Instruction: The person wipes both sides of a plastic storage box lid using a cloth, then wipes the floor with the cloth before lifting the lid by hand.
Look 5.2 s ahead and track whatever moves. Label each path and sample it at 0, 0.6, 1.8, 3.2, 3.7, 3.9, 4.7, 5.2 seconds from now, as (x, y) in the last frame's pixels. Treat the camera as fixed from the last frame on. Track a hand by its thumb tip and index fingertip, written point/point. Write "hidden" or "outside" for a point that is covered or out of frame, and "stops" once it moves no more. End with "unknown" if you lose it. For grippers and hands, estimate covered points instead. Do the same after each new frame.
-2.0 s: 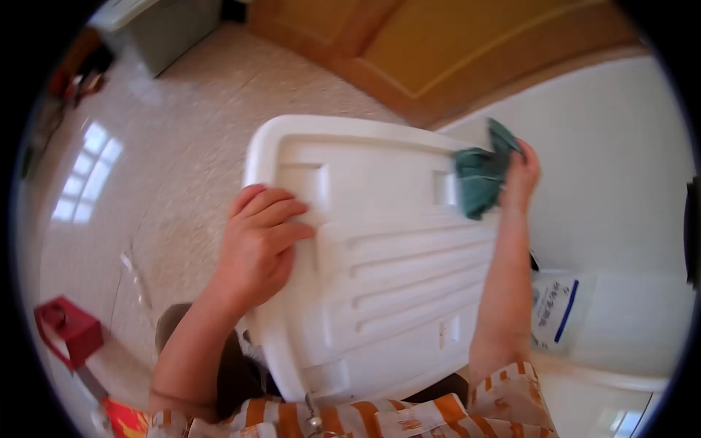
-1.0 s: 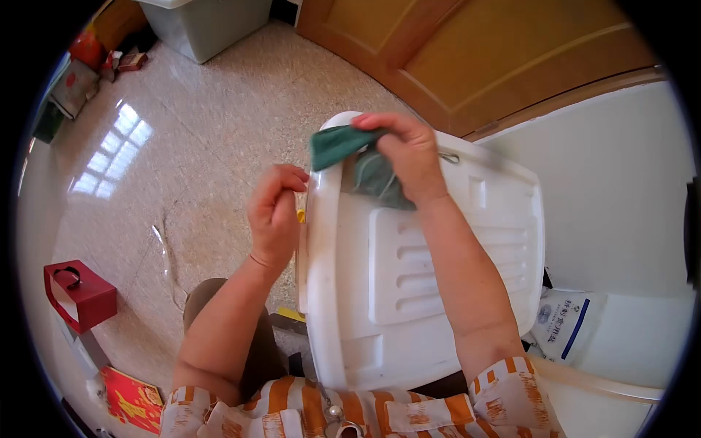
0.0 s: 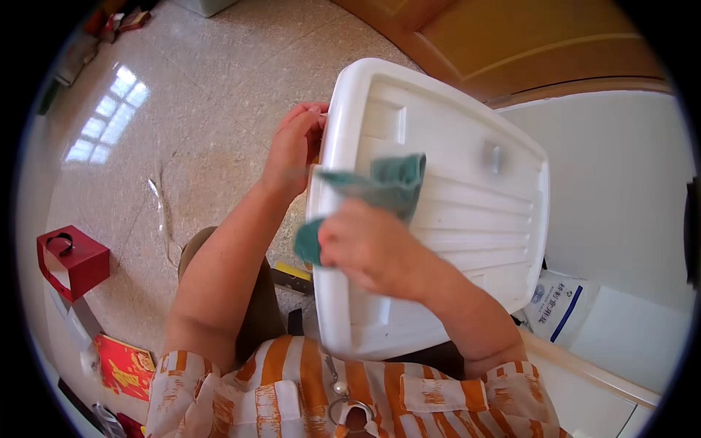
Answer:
white plastic storage box lid: (449, 214) (436, 210) (456, 230) (454, 208) (453, 208) (455, 207) (447, 199) (446, 205)
green cloth: (372, 197) (372, 240) (499, 282) (452, 210) (448, 218) (440, 215) (435, 211) (437, 201)
left hand: (320, 112)/(332, 108) (327, 109)/(340, 107) (358, 112)/(348, 110) stops
right hand: (341, 264)/(335, 263) (321, 185)/(321, 183) (569, 259)/(560, 254) (390, 168)/(395, 164) (437, 164)/(442, 159) (424, 159)/(425, 155) (409, 153)/(412, 149) (372, 155)/(375, 149)

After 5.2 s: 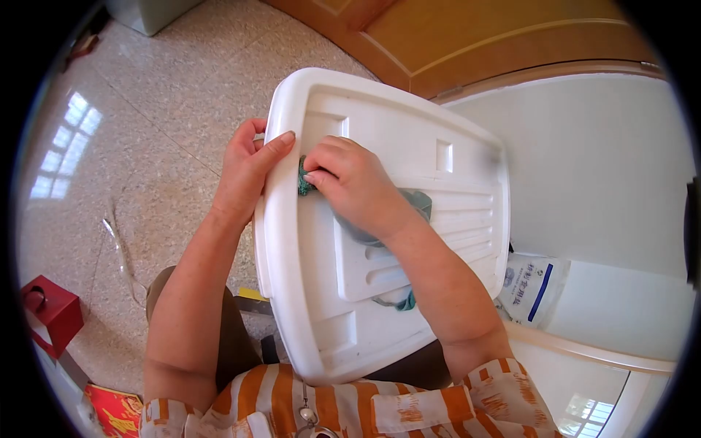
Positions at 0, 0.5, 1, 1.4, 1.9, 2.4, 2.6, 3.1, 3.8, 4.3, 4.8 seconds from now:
white plastic storage box lid: (400, 219) (398, 217) (400, 219) (400, 221) (395, 230) (393, 248) (389, 247) (393, 241) (388, 240) (384, 235) (405, 224)
green cloth: (389, 219) (379, 220) (368, 203) (405, 210) (394, 250) (387, 292) (388, 294) (386, 295) (413, 300) (467, 278) (499, 290)
left hand: (292, 134)/(282, 126) (293, 132)/(281, 127) (295, 133)/(282, 127) (294, 132)/(282, 128) (296, 130)/(284, 125) (291, 130)/(286, 136) (289, 129)/(282, 135) (291, 127)/(279, 124) (268, 121)/(269, 128) (262, 123)/(273, 136) (278, 127)/(289, 141)
right hand: (314, 178)/(316, 172) (353, 153)/(340, 147) (344, 146)/(323, 133) (325, 164)/(311, 146) (327, 274)/(314, 251) (340, 367)/(330, 349) (339, 375)/(329, 359) (340, 380)/(336, 371) (425, 337)/(420, 331) (479, 300)/(474, 296) (497, 319)/(493, 316)

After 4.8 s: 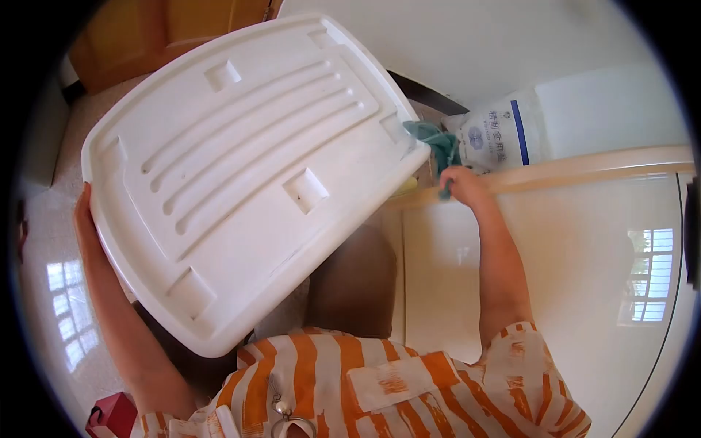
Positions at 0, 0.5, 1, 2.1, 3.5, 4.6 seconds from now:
green cloth: (440, 148) (477, 193) (455, 202) (376, 208) (310, 151) (299, 157)
right hand: (462, 182)/(456, 180) (535, 181)/(543, 171) (481, 189)/(476, 187) (341, 165)/(337, 153) (325, 177)/(317, 170) (321, 170)/(316, 168)

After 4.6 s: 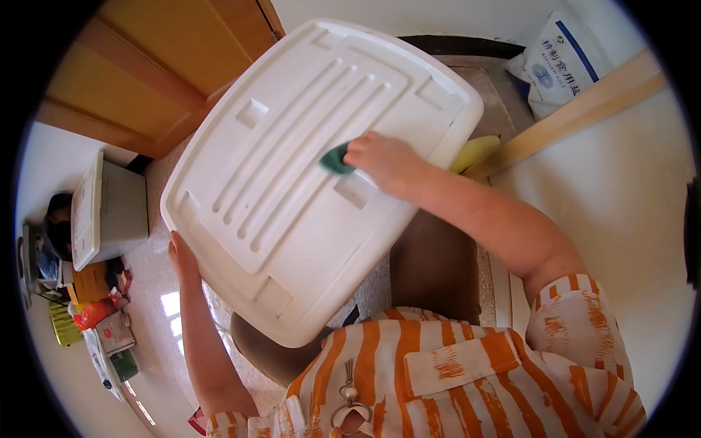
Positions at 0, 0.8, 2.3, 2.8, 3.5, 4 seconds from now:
white plastic storage box lid: (307, 159) (307, 157) (298, 163) (280, 178) (270, 184) (274, 182)
green cloth: (340, 160) (362, 183) (401, 176) (393, 185) (397, 182) (362, 195)
left hand: (174, 231)/(185, 229) (173, 230)/(165, 233) (222, 267)/(221, 259) stops
right hand: (364, 164)/(360, 164) (360, 158)/(347, 155) (376, 139)/(384, 133) (371, 150)/(364, 144) (381, 157)/(369, 146) (352, 190)/(338, 175)

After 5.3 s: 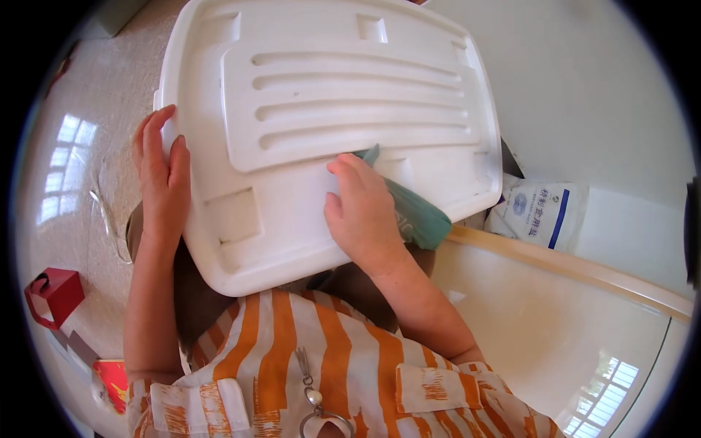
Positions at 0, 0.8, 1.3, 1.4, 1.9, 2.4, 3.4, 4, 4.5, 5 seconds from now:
white plastic storage box lid: (345, 120) (330, 114) (327, 113) (328, 113) (311, 112) (314, 113) (293, 118) (299, 120) stops
green cloth: (411, 210) (412, 214) (392, 217) (406, 221) (375, 220) (414, 227) (338, 233) (336, 235) (329, 237) (338, 240)
right hand: (339, 194)/(338, 168) (356, 180)/(344, 158) (318, 198)/(309, 168) (333, 196)/(331, 167) (296, 192)/(285, 170) (350, 186)/(343, 164) (246, 214)/(232, 201) (244, 245)/(224, 245) (239, 249)/(219, 243) (248, 248)/(231, 241)

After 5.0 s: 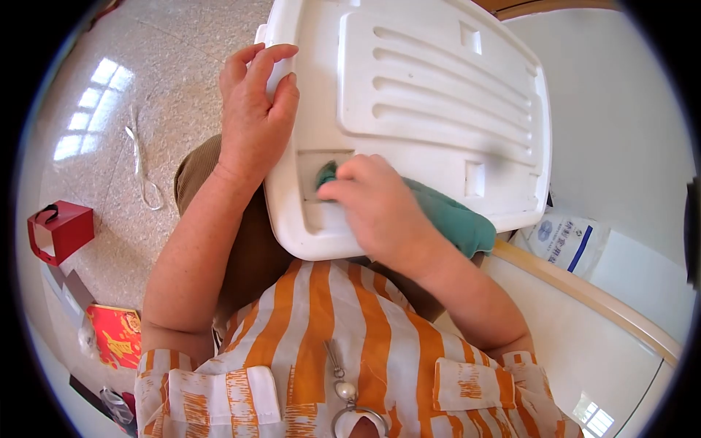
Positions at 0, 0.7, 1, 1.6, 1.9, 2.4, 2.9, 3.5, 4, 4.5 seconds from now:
white plastic storage box lid: (429, 104) (433, 104) (431, 104) (431, 104) (434, 106) (433, 102) (436, 101) (435, 107) (442, 111) (448, 113)
green cloth: (444, 217) (451, 214) (478, 216) (475, 218) (481, 220) (445, 215) (429, 210) (453, 221) (437, 216) (463, 223)
left hand: (287, 80)/(295, 52) (287, 80)/(297, 53) (287, 82)/(297, 53) (286, 81)/(296, 53) (287, 79)/(297, 52) (285, 82)/(294, 54) (286, 79)/(293, 51) (287, 81)/(293, 55) (290, 85)/(291, 55) (327, 147)/(339, 109)
right hand: (346, 207)/(329, 196) (317, 192)/(330, 184) (322, 186)/(332, 182) (320, 190)/(331, 181) (318, 194)/(333, 184) (338, 172)/(333, 159) (325, 197)/(308, 169) (364, 189)/(349, 169) (423, 181)/(414, 163) (425, 180)/(419, 157)

